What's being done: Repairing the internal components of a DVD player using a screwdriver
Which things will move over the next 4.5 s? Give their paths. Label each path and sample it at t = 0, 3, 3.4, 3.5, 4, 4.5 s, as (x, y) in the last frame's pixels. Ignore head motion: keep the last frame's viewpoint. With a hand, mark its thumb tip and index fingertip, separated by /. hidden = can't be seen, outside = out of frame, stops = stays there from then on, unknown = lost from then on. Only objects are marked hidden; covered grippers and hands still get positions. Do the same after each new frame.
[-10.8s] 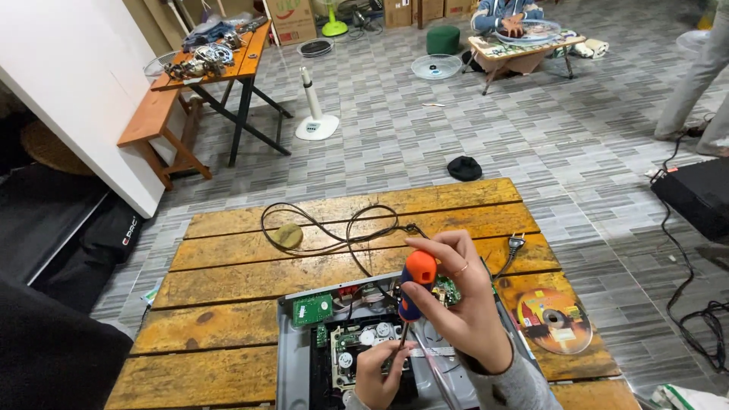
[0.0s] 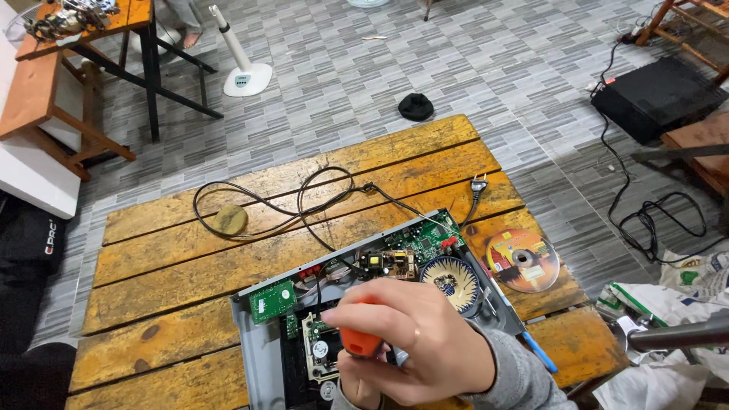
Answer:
orange and blue screwdriver: (362, 339) (355, 340) (352, 344) (347, 340) (353, 337) (367, 315)
right hand: (344, 360)/(331, 317) (336, 366)/(330, 316) (337, 381)/(328, 334) (335, 375)/(323, 331) (345, 359)/(333, 311) (344, 344)/(333, 295)

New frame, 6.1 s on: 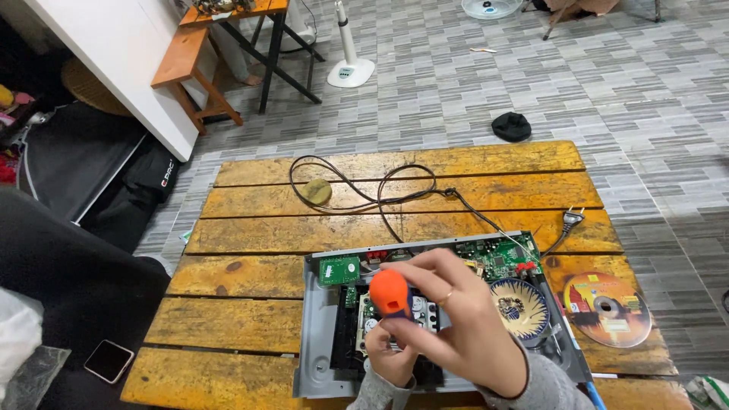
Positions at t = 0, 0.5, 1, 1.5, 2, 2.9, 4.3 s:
orange and blue screwdriver: (392, 303) (411, 294) (433, 295) (446, 311) (430, 321) (426, 318) (440, 310)
left hand: (419, 329)/(408, 341) (416, 328)/(410, 340) (424, 342)/(419, 337) (422, 334)/(416, 343) (418, 336)/(419, 338) (416, 348)/(418, 343) (426, 337)/(421, 332)
right hand: (386, 318)/(383, 268) (411, 311)/(416, 259) (429, 308)/(434, 240) (412, 322)/(438, 249) (410, 338)/(415, 267) (415, 338)/(418, 267) (425, 326)/(429, 264)

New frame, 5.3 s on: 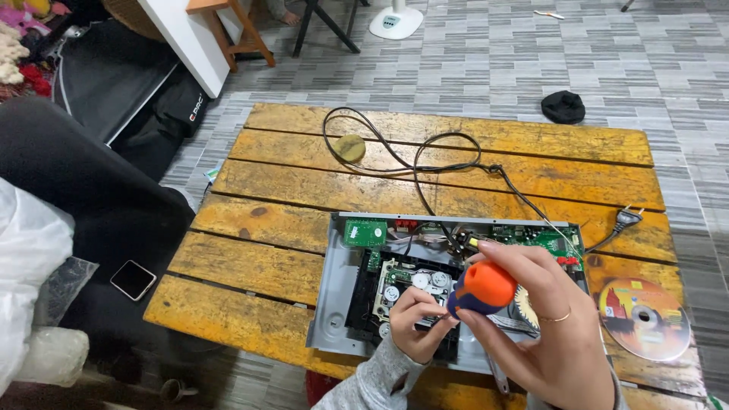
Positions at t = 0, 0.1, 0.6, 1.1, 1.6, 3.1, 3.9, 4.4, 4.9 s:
orange and blue screwdriver: (478, 292) (479, 292) (475, 277) (468, 274) (464, 275) (477, 289) (461, 282) (473, 296) (466, 292)
left hand: (453, 317)/(447, 313) (453, 316)/(446, 312) (442, 310)/(444, 306) (441, 311)/(440, 310) (447, 311)/(440, 313) (454, 316)/(442, 316) (448, 311)/(438, 312) (449, 312)/(437, 318) (447, 314)/(434, 319)
right hand: (464, 309)/(483, 245) (464, 311)/(485, 245) (468, 294)/(491, 232) (464, 291)/(492, 222) (464, 293)/(490, 222) (477, 304)/(492, 231) (456, 300)/(477, 232) (451, 305)/(479, 233) (467, 307)/(511, 218)

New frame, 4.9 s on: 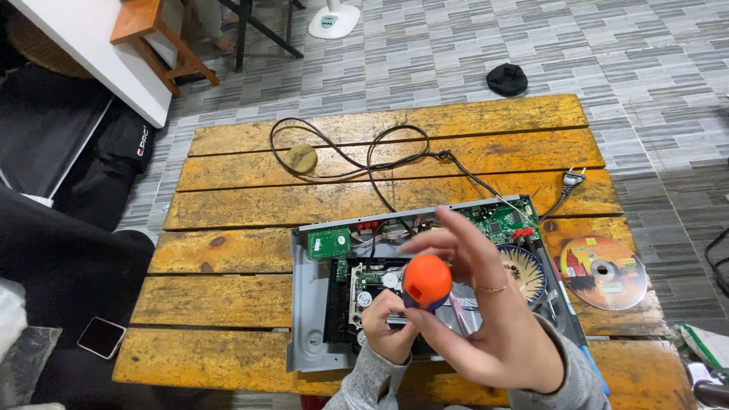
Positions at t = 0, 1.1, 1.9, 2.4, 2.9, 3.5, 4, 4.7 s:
orange and blue screwdriver: (426, 286) (367, 288) (390, 309) (430, 304) (456, 320) (471, 342) (478, 348) (480, 346)
left hand: (419, 308)/(408, 315) (418, 355)/(417, 354) (407, 373)/(409, 366) (415, 323)/(414, 316) (425, 317)/(421, 315) (432, 324)/(420, 325) (432, 327)/(434, 312) (430, 328)/(431, 323)
right hand: (416, 308)/(440, 211) (401, 322)/(397, 239) (394, 326)/(404, 247) (414, 321)/(411, 248) (427, 371)/(448, 354) (464, 366)/(430, 339) (472, 372)/(431, 344) (476, 366)/(432, 343)

